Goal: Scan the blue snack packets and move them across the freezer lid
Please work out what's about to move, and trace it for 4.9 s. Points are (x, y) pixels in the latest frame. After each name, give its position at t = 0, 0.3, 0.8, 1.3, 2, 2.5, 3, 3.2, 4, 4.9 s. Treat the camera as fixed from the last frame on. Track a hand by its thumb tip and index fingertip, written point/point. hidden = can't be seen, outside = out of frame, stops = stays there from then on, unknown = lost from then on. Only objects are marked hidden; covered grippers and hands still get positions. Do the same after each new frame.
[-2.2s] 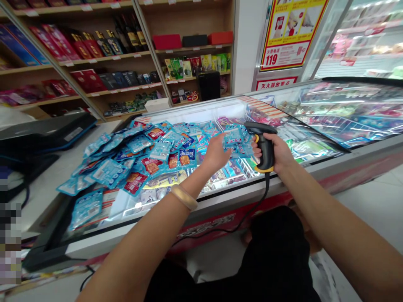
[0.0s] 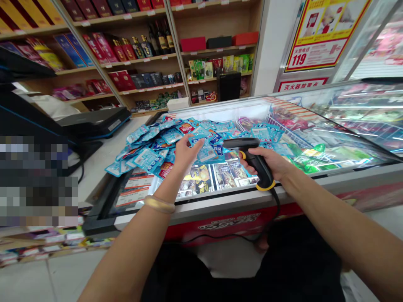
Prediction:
black and yellow barcode scanner: (253, 159) (251, 160) (249, 160) (268, 147) (297, 140) (241, 146) (241, 153) (240, 154) (238, 158) (294, 136)
blue snack packet: (199, 138) (197, 138) (197, 137) (217, 128) (241, 129) hidden hidden hidden hidden hidden
blue snack packet: (192, 141) (192, 141) (192, 141) (192, 141) (192, 141) (190, 142) (187, 141) (187, 139) (192, 141) (249, 128)
left hand: (204, 139)/(198, 138) (200, 141)/(194, 141) (203, 142)/(195, 140) (222, 130)/(216, 129) (239, 137)/(237, 125) (193, 146)/(186, 137) (188, 143)/(183, 137) (188, 138)/(181, 137) (193, 141)/(187, 138) (255, 137)/(242, 121)
right hand: (247, 152)/(244, 156) (243, 153)/(240, 157) (240, 154)/(238, 159) (262, 138)/(256, 142) (294, 131)/(287, 134) (235, 136)/(233, 141) (234, 143)/(231, 148) (234, 146)/(231, 150) (230, 150)/(230, 155) (290, 127)/(283, 131)

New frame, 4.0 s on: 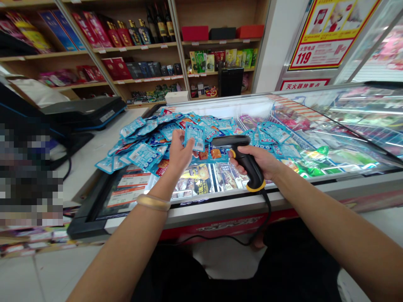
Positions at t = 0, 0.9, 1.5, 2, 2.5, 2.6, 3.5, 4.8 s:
black and yellow barcode scanner: (244, 159) (305, 138) (315, 140) (271, 141) (256, 149) (257, 149) (256, 152) (252, 156)
blue snack packet: (195, 138) (255, 127) hidden hidden hidden hidden hidden hidden
blue snack packet: (217, 154) (217, 154) (217, 154) (217, 154) (219, 150) (218, 147) (202, 135) (205, 138)
left hand: (195, 138)/(188, 134) (261, 136)/(247, 118) (283, 152)/(265, 126) (219, 144)/(215, 130) (225, 159)/(218, 142) (221, 159)/(217, 138) (196, 131)/(211, 128) (200, 131)/(210, 130)
right hand: (236, 150)/(235, 155) (302, 128)/(293, 132) (314, 130)/(305, 133) (266, 131)/(261, 135) (251, 139)/(247, 143) (251, 139)/(248, 144) (251, 144)/(246, 149) (245, 149)/(242, 154)

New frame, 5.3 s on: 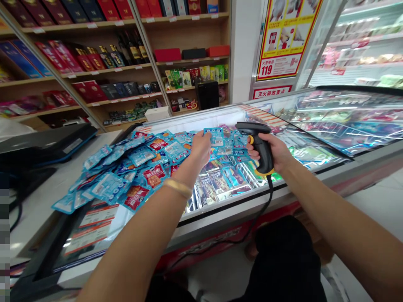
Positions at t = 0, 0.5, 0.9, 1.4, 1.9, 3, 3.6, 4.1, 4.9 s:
black and yellow barcode scanner: (261, 145) (269, 147) (233, 149) (209, 161) (210, 161) (209, 163) (250, 142) (270, 145) (211, 155)
blue snack packet: (215, 137) (233, 139) hidden hidden hidden hidden hidden hidden hidden
blue snack packet: (176, 151) (176, 151) (176, 151) (177, 151) (172, 149) (178, 152) (208, 137) (240, 140) hidden
left hand: (212, 132)/(213, 130) (228, 142)/(226, 129) (174, 147)/(172, 136) (185, 158)/(172, 143) (178, 157)/(161, 140) (175, 158)/(175, 156) (204, 139)/(199, 131) (238, 146)/(234, 137) (192, 159)/(186, 148)
right hand: (256, 136)/(252, 139) (266, 138)/(260, 140) (229, 140)/(224, 145) (202, 153)/(200, 158) (203, 153)/(201, 158) (202, 154)/(201, 161) (246, 133)/(241, 137) (268, 137)/(263, 139) (204, 146)/(201, 150)

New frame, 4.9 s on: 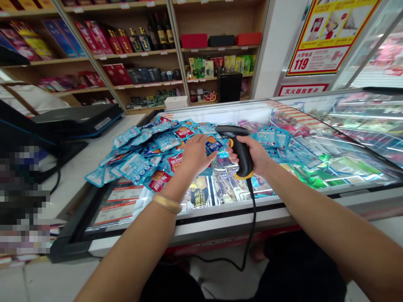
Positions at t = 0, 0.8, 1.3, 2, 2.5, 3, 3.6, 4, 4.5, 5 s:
black and yellow barcode scanner: (241, 148) (246, 149) (243, 153) (239, 160) (280, 141) (318, 147) (280, 140) (238, 149) (235, 156) (236, 155)
blue snack packet: (212, 146) (193, 133) (199, 139) (196, 145) (231, 132) (271, 138) hidden hidden hidden hidden
blue snack packet: hidden (207, 153) (207, 153) (207, 153) (207, 153) (207, 153) (206, 152) (206, 151) (193, 137) (198, 144)
left hand: (215, 151)/(209, 138) (185, 128)/(190, 141) (196, 132)/(193, 134) (194, 135)/(194, 136) (225, 126)/(217, 121) (274, 145)/(261, 130) (225, 138)/(219, 126) (213, 158)/(196, 147) (198, 145)/(195, 138) (202, 148)/(202, 145)
right hand: (235, 138)/(230, 142) (241, 139)/(236, 144) (238, 145)/(231, 150) (233, 151)/(231, 158) (276, 131)/(268, 135) (316, 137)/(305, 140) (276, 130)/(269, 134) (231, 139)/(227, 143) (230, 146)/(224, 151) (230, 145)/(226, 152)

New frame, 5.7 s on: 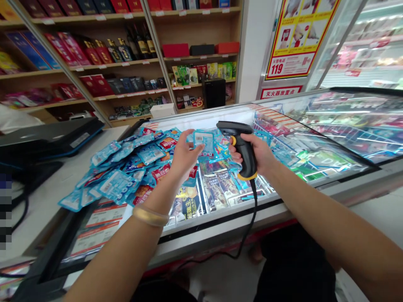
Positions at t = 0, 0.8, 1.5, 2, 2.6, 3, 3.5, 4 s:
black and yellow barcode scanner: (243, 146) (284, 146) (232, 154) (225, 166) (227, 165) (225, 170) (224, 173) (263, 150)
blue snack packet: (204, 143) (255, 144) hidden hidden hidden hidden hidden hidden
blue snack packet with red label: (191, 173) (191, 173) (191, 173) (194, 174) (183, 160) (182, 157) (182, 157) (215, 144)
left hand: (203, 145)/(194, 131) (262, 158)/(248, 135) (194, 163)/(184, 153) (199, 183)/(192, 167) (186, 162)/(185, 165) (184, 157)/(184, 156) (184, 156)/(183, 157) (215, 146)/(204, 132)
right hand: (239, 136)/(233, 142) (281, 137)/(276, 139) (227, 145)/(223, 150) (218, 156)/(216, 162) (220, 155)/(217, 160) (218, 161)/(215, 167) (215, 164)/(214, 170) (259, 141)/(254, 146)

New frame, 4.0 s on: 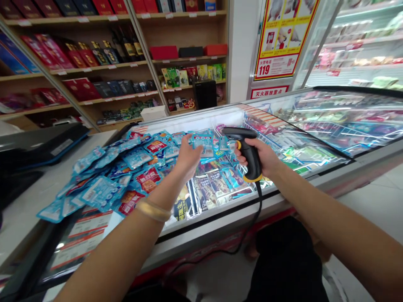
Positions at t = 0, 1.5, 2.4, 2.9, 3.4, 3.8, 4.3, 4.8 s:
black and yellow barcode scanner: (247, 149) (222, 153) (223, 155) (223, 156) (222, 159) (221, 162) (234, 152) (272, 150)
blue snack packet: hidden (194, 155) (189, 155) (188, 154) (183, 151) (186, 153) (195, 149) (243, 151)
left hand: (202, 147)/(192, 134) (196, 160)/(192, 158) (193, 161)/(190, 144) (187, 159)/(187, 146) (186, 155)/(186, 154) (188, 158)/(181, 164) (197, 150)/(188, 137) (252, 163)/(235, 142)
right hand: (243, 141)/(239, 145) (216, 145)/(213, 150) (218, 147)/(214, 152) (218, 147)/(214, 153) (217, 151)/(214, 156) (214, 154)/(212, 159) (229, 144)/(224, 148) (267, 140)/(262, 144)

